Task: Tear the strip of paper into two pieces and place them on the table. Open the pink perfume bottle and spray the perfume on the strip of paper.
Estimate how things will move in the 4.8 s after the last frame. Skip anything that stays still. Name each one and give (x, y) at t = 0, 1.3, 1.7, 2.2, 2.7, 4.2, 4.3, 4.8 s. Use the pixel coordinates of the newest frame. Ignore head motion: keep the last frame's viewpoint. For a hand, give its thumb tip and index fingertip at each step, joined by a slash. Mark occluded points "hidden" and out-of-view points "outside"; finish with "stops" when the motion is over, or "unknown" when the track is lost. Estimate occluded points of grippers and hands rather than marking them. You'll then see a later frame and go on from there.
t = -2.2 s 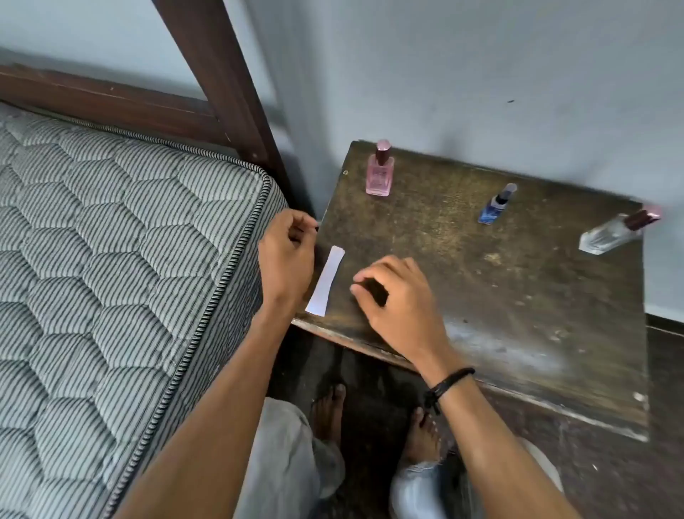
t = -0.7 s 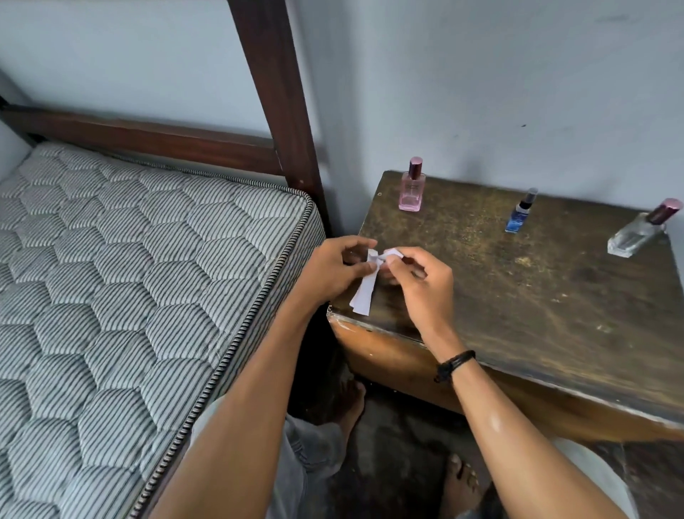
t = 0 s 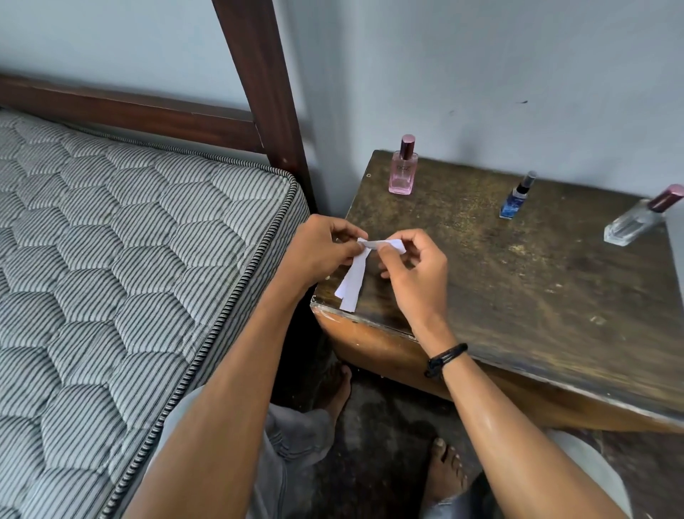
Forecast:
white paper strip: (382, 244) (423, 237) (423, 239) (411, 236) (412, 248) (428, 277) stops
bunch of white paper strips: (353, 278) (349, 280) (365, 291) stops
left hand: (359, 247)/(363, 240) (359, 246)/(357, 236) (405, 229)/(402, 233) (394, 225)/(398, 212) (398, 234)/(406, 220) (425, 182)/(393, 149) (433, 179)/(404, 149) (412, 172)/(399, 152)
right hand: (384, 245)/(386, 244) (436, 238)/(427, 229) (425, 246)/(415, 230) (429, 267)/(419, 249) (426, 276)/(422, 269) (451, 280)/(434, 280) stops

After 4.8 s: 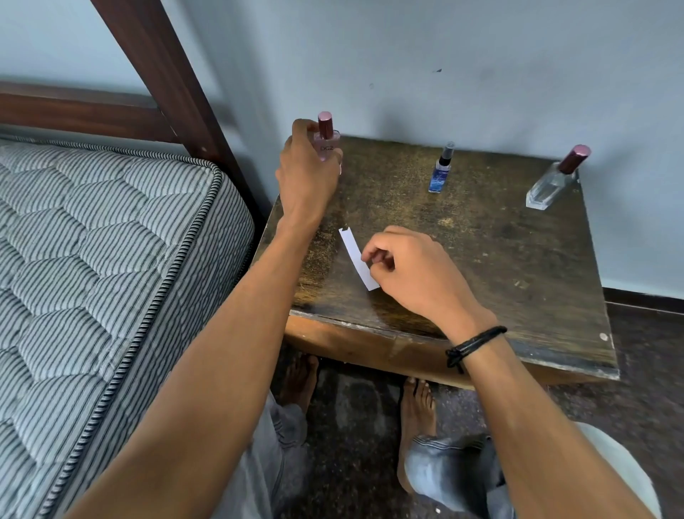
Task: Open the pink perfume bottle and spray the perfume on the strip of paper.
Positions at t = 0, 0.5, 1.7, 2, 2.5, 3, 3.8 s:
pink perfume bottle: (326, 148) (330, 153) (364, 213) (368, 212) (373, 208) (401, 204) (400, 211)
pink perfume cap: (325, 124) (324, 121) (353, 172) (355, 169) (310, 157) (323, 189) (319, 190)
left hand: (334, 152)/(318, 131) (334, 148)/(316, 130) (358, 182)/(355, 176) (355, 174)/(353, 171) (319, 163)/(312, 159) (327, 198)/(324, 186) (337, 228)/(332, 219)
right hand: (378, 261)/(362, 262) (378, 256)/(364, 258) (358, 220)/(366, 205) (362, 220)/(369, 204) (367, 218)/(377, 205) (388, 207)/(401, 193) (388, 199)/(403, 197)

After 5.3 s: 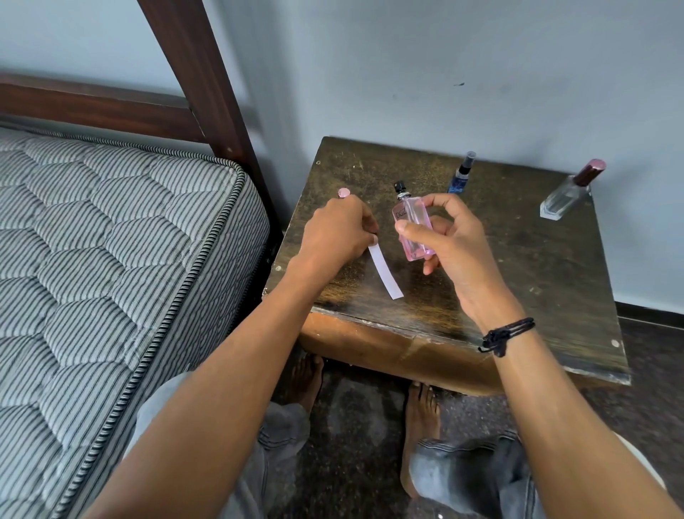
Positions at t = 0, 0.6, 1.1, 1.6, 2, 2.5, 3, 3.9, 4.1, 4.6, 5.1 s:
white paper strip: (385, 270) (384, 252) (371, 252) (373, 251) (369, 250) (366, 241) (366, 241) (365, 245) (363, 242) stops
pink perfume bottle: (414, 228) (418, 226) (408, 241) (413, 238) (406, 239) (392, 260) (392, 261) (399, 255) (397, 261) (389, 267) (389, 264)
left hand: (374, 237)/(377, 231) (360, 223)/(364, 224) (353, 221)/(359, 220) (357, 215)/(363, 214) (355, 216)/(360, 211) (355, 214)/(360, 207) (352, 215)/(353, 207) (349, 214)/(352, 206) (348, 210)/(352, 202) stops
right hand: (398, 222)/(414, 206) (400, 224)/(418, 201) (384, 250)/(400, 183) (381, 237)/(387, 201) (387, 237)/(381, 201) (374, 264)/(370, 234) (374, 264)/(372, 239) (384, 261)/(379, 230) (382, 268)/(376, 238) (373, 272)/(368, 246) (374, 268)/(370, 245)

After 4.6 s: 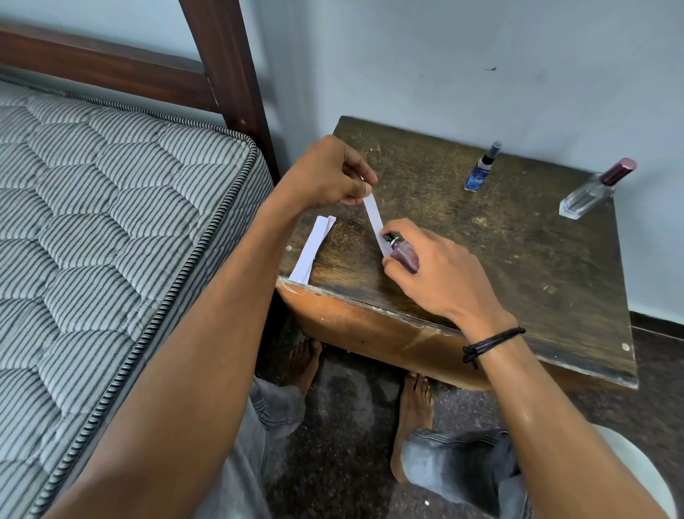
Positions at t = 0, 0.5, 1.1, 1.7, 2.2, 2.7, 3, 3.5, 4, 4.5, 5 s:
white paper strip: (376, 224) (377, 223) (365, 234) (370, 241) stops
pink perfume bottle: (404, 255) (404, 252) (416, 244) (426, 229) stops
pink perfume cap: hidden hidden hidden hidden hidden (361, 178) (361, 177) (372, 172) (434, 179) (435, 202) (437, 205)
left hand: (362, 193)/(367, 185) (363, 192)/(367, 185) (355, 197)/(363, 194) (356, 204)/(362, 200) (359, 191)/(364, 188) (366, 182)/(368, 149) (365, 192)/(372, 173) (368, 171)/(378, 162) (428, 178)/(435, 159) (433, 203)/(441, 184) (432, 209)/(443, 189)
right hand: (386, 258)/(383, 232) (388, 255)/(386, 231) (398, 247)/(397, 211) (408, 222)/(425, 175) (408, 225)/(426, 173) (407, 228)/(421, 177) (409, 232)/(422, 179) (404, 240)/(425, 185) (404, 241)/(416, 209) (403, 243)/(416, 219) (405, 240)/(418, 220)

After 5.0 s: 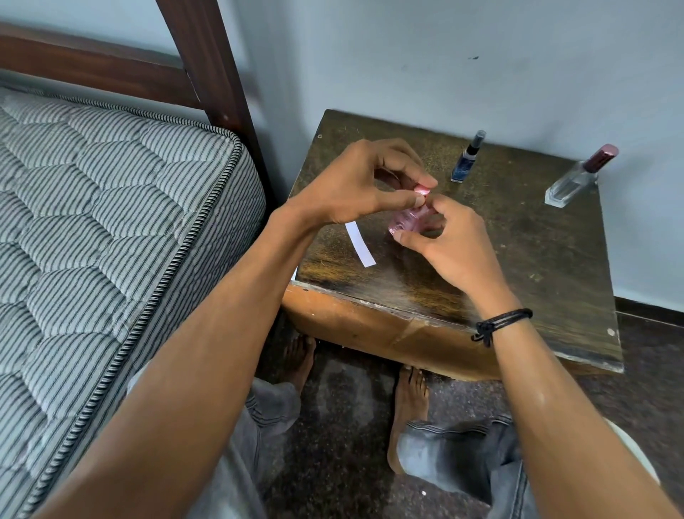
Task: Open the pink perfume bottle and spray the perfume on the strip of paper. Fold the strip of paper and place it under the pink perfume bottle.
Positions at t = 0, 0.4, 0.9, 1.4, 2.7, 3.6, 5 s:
white paper strip: (358, 241) (358, 241) (358, 241) (358, 241) (358, 236) (361, 227) (362, 200)
pink perfume bottle: (410, 220) (409, 220) (408, 221) (405, 217) (452, 202) stops
pink perfume cap: (421, 196) (421, 196) (420, 195) (413, 192) (465, 178) stops
left hand: (416, 200)/(427, 180) (415, 199)/(424, 178) (414, 199)/(426, 180) (403, 218)/(416, 188) (347, 217)/(347, 208) (347, 196)/(355, 191) (352, 170)/(368, 138)
right hand: (392, 233)/(404, 213) (392, 231)/(404, 214) (391, 231)/(404, 214) (393, 229)/(407, 222) (388, 253)/(395, 251) (368, 256)/(380, 240) (373, 237)/(377, 228)

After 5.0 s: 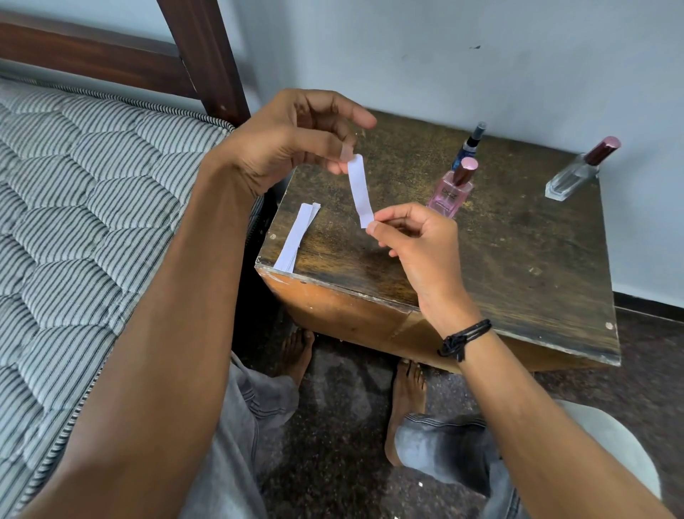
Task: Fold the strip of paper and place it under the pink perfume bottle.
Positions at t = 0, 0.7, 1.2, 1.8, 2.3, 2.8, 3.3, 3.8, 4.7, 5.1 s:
white paper strip: (360, 192) (358, 186) (364, 181) (349, 195) (367, 223) (369, 218) (334, 171) (341, 158) (349, 157) (352, 154)
left hand: (350, 161)/(367, 128) (352, 150)/(365, 120) (349, 145)/(360, 118) (346, 163)/(357, 136) (366, 189)/(389, 164) (356, 190)/(380, 164) (302, 131)/(307, 125) (304, 170)/(314, 165) (320, 190)/(334, 179) (324, 190)/(335, 175)
right hand: (371, 230)/(376, 221) (364, 232)/(371, 222) (365, 229)/(382, 213) (381, 227)/(383, 220) (383, 196)/(385, 195) (370, 183)/(366, 183) (362, 153)/(355, 151) (358, 131)/(353, 135) (364, 130)/(361, 132) (371, 127)/(368, 128)

